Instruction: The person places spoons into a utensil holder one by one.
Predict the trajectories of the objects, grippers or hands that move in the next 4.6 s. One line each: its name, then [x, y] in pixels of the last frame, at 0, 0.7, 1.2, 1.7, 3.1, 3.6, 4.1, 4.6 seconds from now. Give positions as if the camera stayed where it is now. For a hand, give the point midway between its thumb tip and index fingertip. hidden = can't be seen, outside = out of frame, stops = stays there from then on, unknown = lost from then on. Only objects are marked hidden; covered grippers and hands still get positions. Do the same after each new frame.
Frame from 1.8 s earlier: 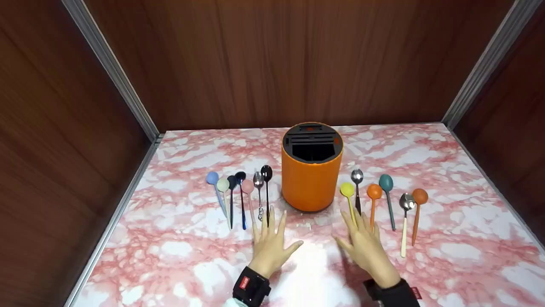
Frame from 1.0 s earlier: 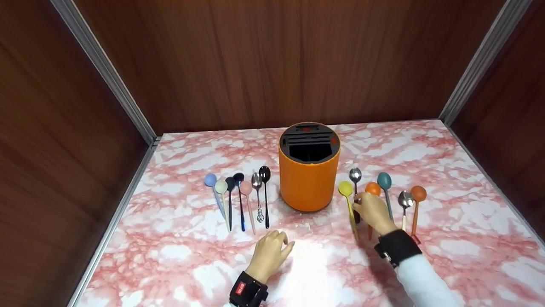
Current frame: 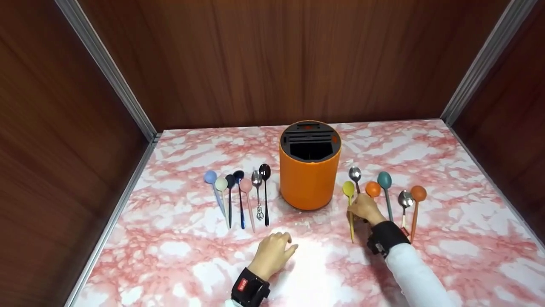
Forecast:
yellow plastic spoon: [350, 208] [356, 206] [349, 204] [342, 205] [337, 205] [338, 198] [340, 193] [342, 186]
left hand: [298, 242] [303, 239] [313, 237] [325, 231] [335, 226] [337, 221] [338, 218] [339, 211]
right hand: [356, 209] [357, 204] [352, 201] [346, 203] [340, 200] [341, 194] [343, 190] [345, 182]

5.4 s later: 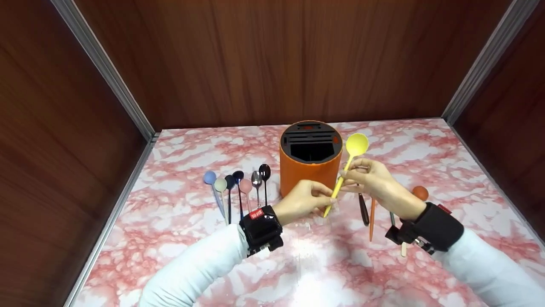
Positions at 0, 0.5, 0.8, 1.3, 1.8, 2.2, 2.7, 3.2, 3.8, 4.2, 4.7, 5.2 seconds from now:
yellow plastic spoon: [344, 172] [346, 155] [347, 142] [347, 126] [352, 112] [343, 117] [335, 125] [331, 134] [310, 156] stops
left hand: [340, 197] [337, 180] [334, 167] [328, 153] [305, 157] [297, 165] [287, 175] [286, 185] [288, 198] [289, 203] [293, 206] [298, 211]
right hand: [346, 170] [348, 151] [348, 138] [349, 122] [353, 109] [343, 117] [337, 124] [333, 132] [333, 134] [346, 131] [362, 139] [370, 156]

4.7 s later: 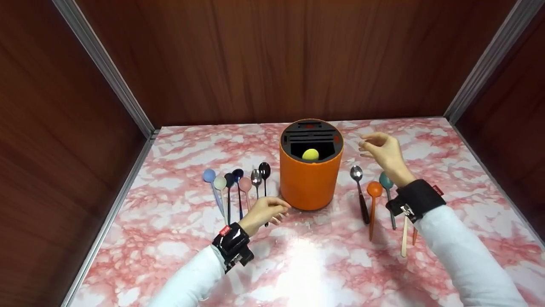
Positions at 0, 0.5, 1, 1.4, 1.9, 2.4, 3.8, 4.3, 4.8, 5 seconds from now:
bright orange plastic spoon: [373, 207] [373, 207] [373, 207] [373, 207] [373, 207] [373, 207] [375, 201] [369, 200] [357, 204] [351, 208]
left hand: [293, 206] [298, 210] [299, 215] [301, 218] [303, 220] [303, 223] [308, 226] [311, 227] [316, 227] [319, 227]
right hand: [363, 138] [371, 155] [378, 174] [382, 183] [381, 194] [378, 198] [376, 191] [372, 190] [361, 197] [355, 200]

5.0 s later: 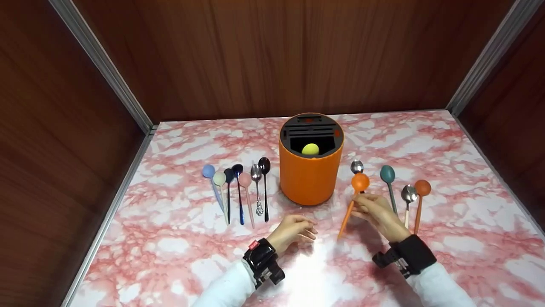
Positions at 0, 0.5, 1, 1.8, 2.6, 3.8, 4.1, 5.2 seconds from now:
bright orange plastic spoon: [352, 204] [341, 210] [336, 213] [337, 209] [339, 199] [344, 164] [347, 155] [351, 112]
left hand: [319, 223] [325, 225] [329, 230] [332, 226] [333, 220] [339, 185] [340, 176] [333, 143]
right hand: [356, 195] [346, 202] [341, 204] [345, 200] [347, 190] [352, 154] [354, 144] [359, 104]

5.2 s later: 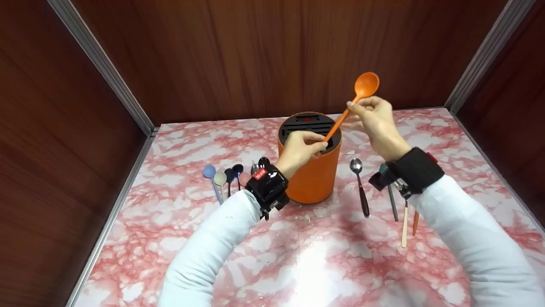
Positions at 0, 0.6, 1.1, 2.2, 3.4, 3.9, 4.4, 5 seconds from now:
bright orange plastic spoon: [348, 110] [354, 96] [341, 110] [324, 136] [326, 142] stops
left hand: [330, 141] [323, 162] [319, 174] [314, 197] [313, 212] [314, 218] stops
right hand: [355, 101] [358, 89] [346, 104] [330, 123] [375, 146] [388, 160] [392, 171] [394, 178]

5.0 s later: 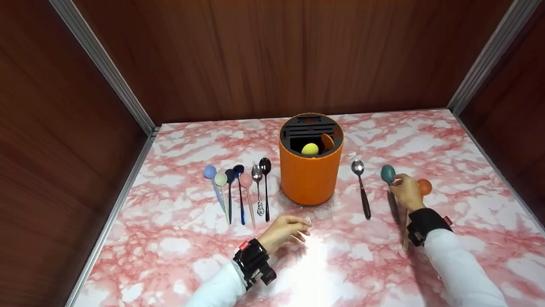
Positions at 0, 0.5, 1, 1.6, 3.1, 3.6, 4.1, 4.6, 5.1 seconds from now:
teal spoon: [392, 191] [391, 190] [389, 192] [386, 193] [355, 201] [343, 208] [337, 212] stops
left hand: [314, 224] [313, 224] [313, 224] [314, 225] [320, 227] [325, 228] [331, 230] [331, 230] [333, 226]
right hand: [396, 180] [395, 183] [393, 188] [391, 192] [361, 197] [347, 205] [340, 210] [340, 208] [342, 205]

